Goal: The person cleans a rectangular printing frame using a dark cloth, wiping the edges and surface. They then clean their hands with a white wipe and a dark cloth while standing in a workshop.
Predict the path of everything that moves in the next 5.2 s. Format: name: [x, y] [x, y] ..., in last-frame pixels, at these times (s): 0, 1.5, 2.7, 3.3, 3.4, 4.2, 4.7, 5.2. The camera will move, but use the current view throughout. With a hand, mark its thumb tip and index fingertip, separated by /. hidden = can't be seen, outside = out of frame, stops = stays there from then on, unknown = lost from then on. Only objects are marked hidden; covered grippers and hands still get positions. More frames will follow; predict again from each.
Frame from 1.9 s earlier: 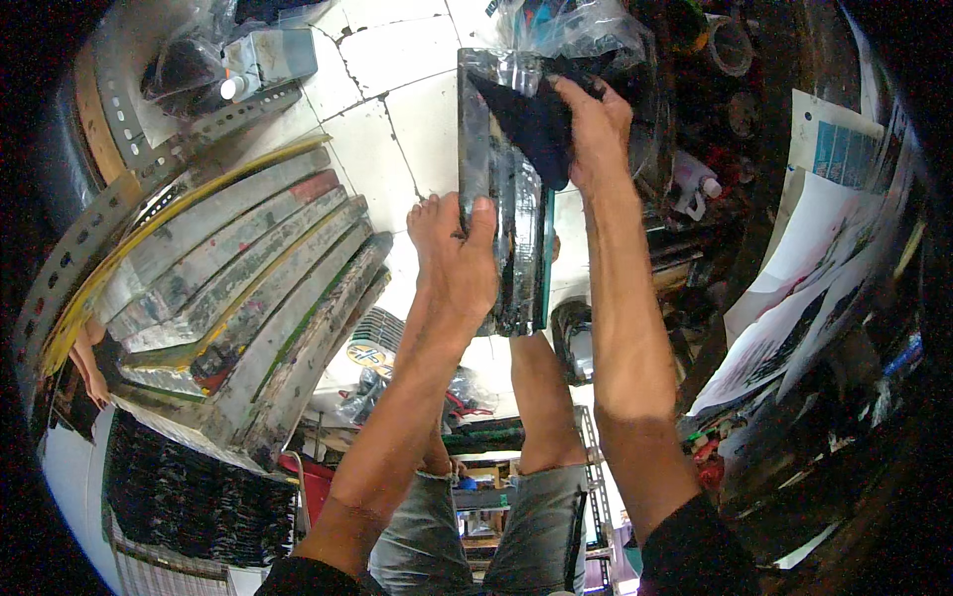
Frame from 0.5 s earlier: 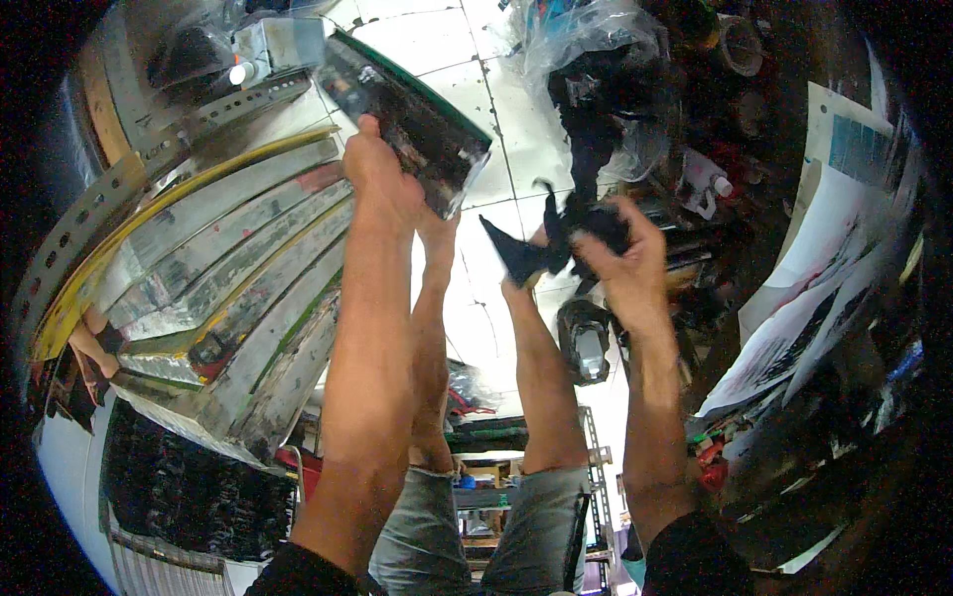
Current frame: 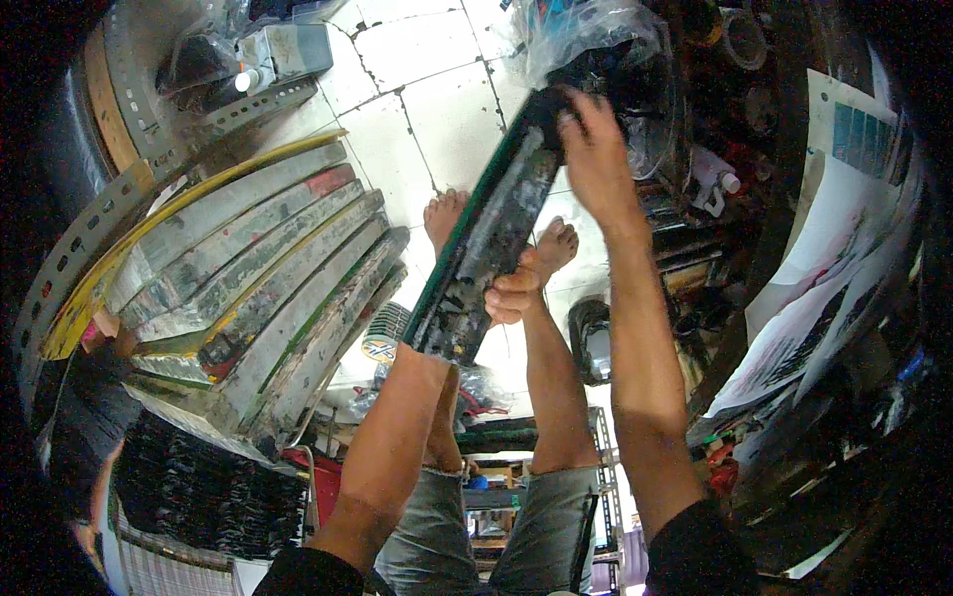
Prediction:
squeegee with green blade: [484, 231] [518, 224] [443, 147] [495, 204] [489, 198] [439, 140] [447, 121] [406, 172]
black rag: [554, 104] [572, 96] [602, 159] [562, 95] [537, 122] [536, 243] [525, 185] [698, 142]
left hand: [463, 204]/[504, 224] [484, 223]/[466, 202] [426, 155]/[420, 171] [473, 223]/[457, 209] [468, 218]/[459, 216] [425, 141]/[431, 156] [433, 128]/[439, 145] [386, 185]/[399, 189]
right hand: [562, 115]/[563, 88] [565, 102]/[568, 97] [604, 161]/[613, 135] [548, 129]/[542, 100] [541, 161]/[529, 125] [559, 266]/[548, 234] [532, 239]/[521, 206] [684, 141]/[711, 128]

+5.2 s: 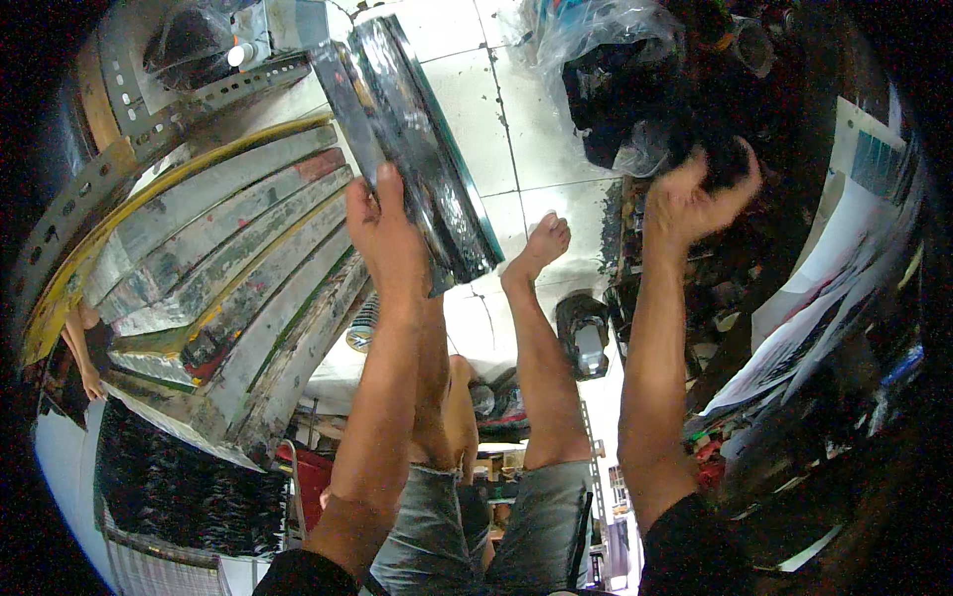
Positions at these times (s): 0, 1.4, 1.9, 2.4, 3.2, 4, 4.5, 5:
squeegee with green blade: [408, 156] [433, 232] [518, 260] [666, 319] hidden hidden hidden hidden
clear plastic bag of rags: [614, 82] [601, 38] [608, 82] [608, 82] [608, 82] [608, 82] hidden hidden
navy blue cloth: hidden hidden hidden hidden hidden [718, 570] [722, 524] [719, 533]
left hand: [386, 169]/[399, 174] [414, 247]/[423, 245] [514, 282]/[506, 274] [559, 338]/[541, 316] [500, 371]/[479, 333] outside/[180, 468] unknown
right hand: [698, 144]/[725, 134] [625, 35]/[630, 30] [575, 329]/[584, 301] [651, 355]/[648, 340] [542, 324]/[555, 301] [707, 560]/[720, 560] [717, 510]/[721, 514] [710, 520]/[719, 521]

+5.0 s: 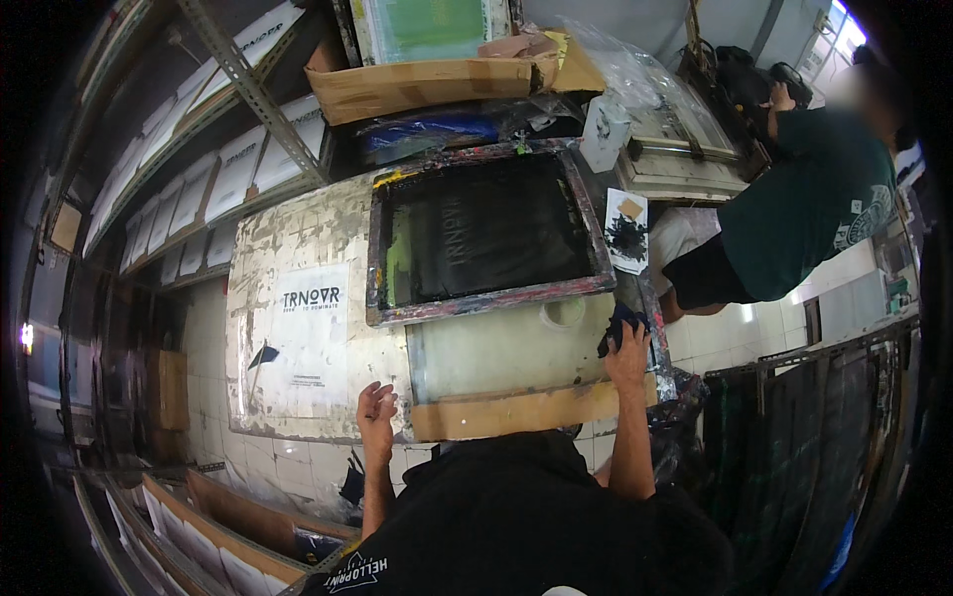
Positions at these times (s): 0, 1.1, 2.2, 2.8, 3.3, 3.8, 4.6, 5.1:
left hand: [390, 394]/[380, 383] [387, 375]/[379, 364] [400, 370]/[391, 358] [440, 303]/[432, 285] [516, 138]/[513, 127] [521, 145]/[514, 142] [514, 119]/[499, 136] [496, 134]/[485, 141]
right hand: [613, 344]/[627, 321] [690, 317]/[621, 271] [595, 358]/[606, 331] [595, 310]/[617, 280] [590, 323]/[611, 295] [590, 327]/[611, 306] stops

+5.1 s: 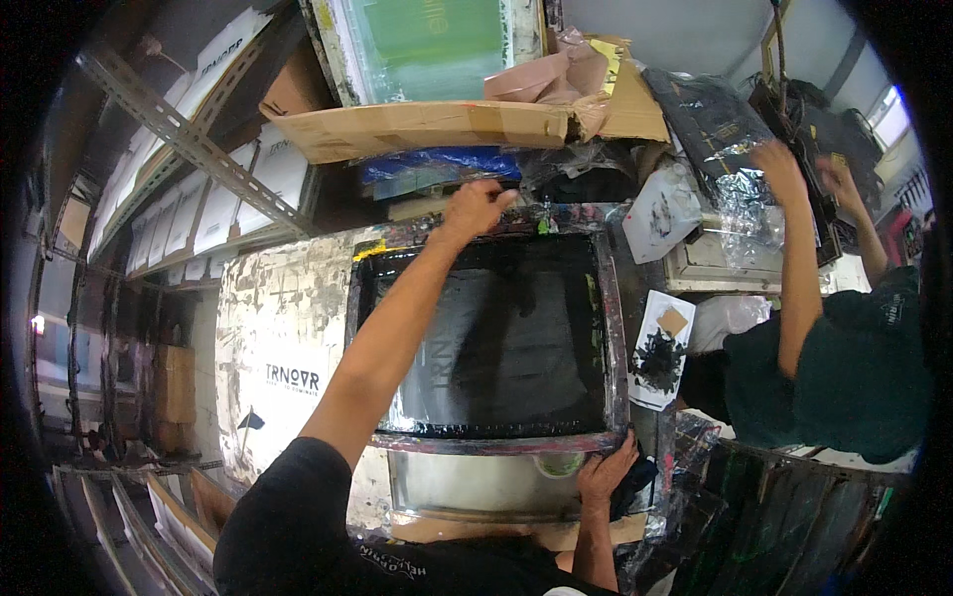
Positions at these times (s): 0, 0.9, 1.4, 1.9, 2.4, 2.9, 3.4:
ink-stained screen printing frame: [488, 337] [488, 341] [486, 341] [486, 342] [485, 345] [480, 344] [472, 350]
left hand: [512, 195]/[498, 198] [420, 191]/[427, 218] [432, 198]/[417, 213] [442, 238]/[426, 204] [562, 233]/[536, 193] [488, 409]/[489, 416] [408, 434]/[425, 431]
right hand: [598, 455]/[628, 430] [603, 451]/[633, 429] [601, 451]/[632, 429] [602, 450]/[633, 430] [599, 453]/[632, 434] [608, 451]/[638, 426] [611, 429]/[614, 424]

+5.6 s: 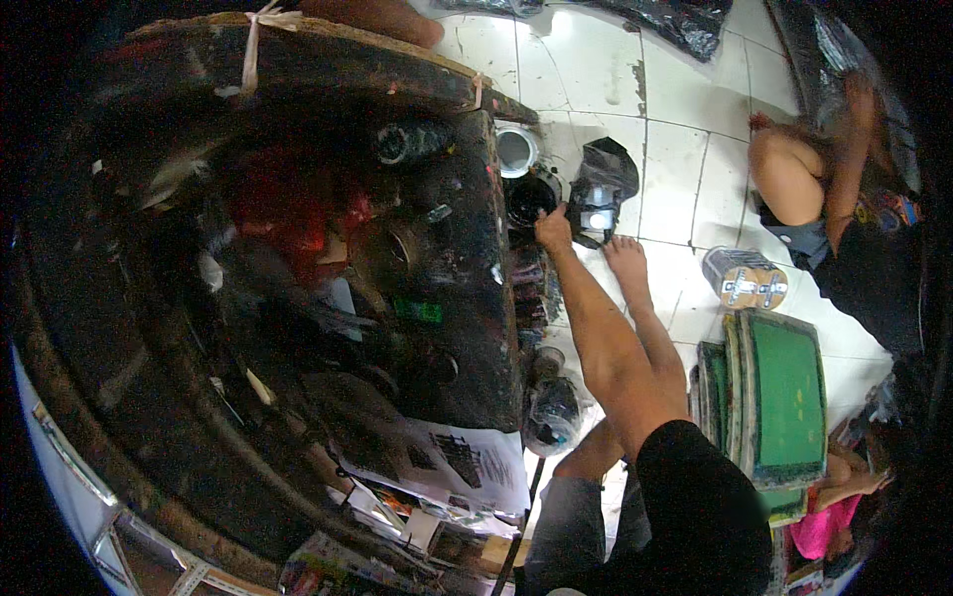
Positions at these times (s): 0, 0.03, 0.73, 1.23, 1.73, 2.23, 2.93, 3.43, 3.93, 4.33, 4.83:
ink-stained screen printing frame: hidden hidden [232, 458] [210, 468] [237, 549] outside outside outside outside hidden hidden
black ink can: [530, 201] [535, 199] [570, 298] outside outside [227, 553] [235, 538] stops
left hand: [277, 588]/[290, 545] [275, 585]/[290, 542] [302, 572]/[314, 532] [270, 525]/[273, 500] outside/[296, 585] outside outside unknown
right hand: [539, 210]/[561, 207] [542, 208]/[562, 205] [588, 302]/[608, 287] outside outside [218, 529]/[243, 537] outside/[293, 586] [273, 584]/[268, 576] outside/[279, 595] outside/[480, 588] [603, 339]/[597, 314]

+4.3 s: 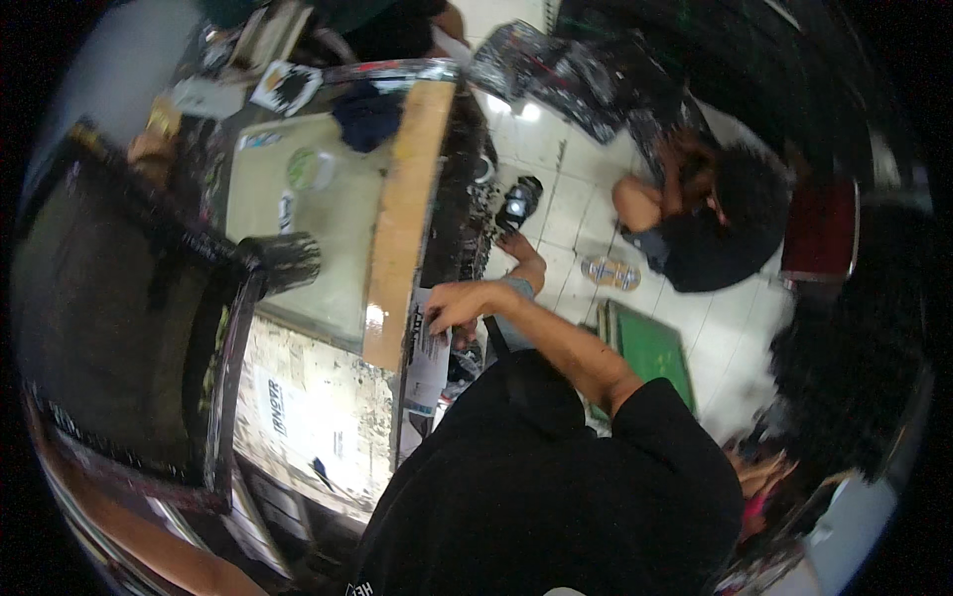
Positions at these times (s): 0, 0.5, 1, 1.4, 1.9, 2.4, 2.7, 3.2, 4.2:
ink-stained screen printing frame: hidden hidden hidden hidden hidden hidden [119, 379] [122, 362] [154, 350]
right hand: [431, 329]/[432, 331] [508, 247]/[506, 239] [401, 210]/[399, 208] [394, 206]/[393, 202] [385, 191]/[393, 172] [417, 159]/[424, 153] [431, 173]/[437, 167] [454, 165]/[459, 162] [498, 148]/[494, 147]

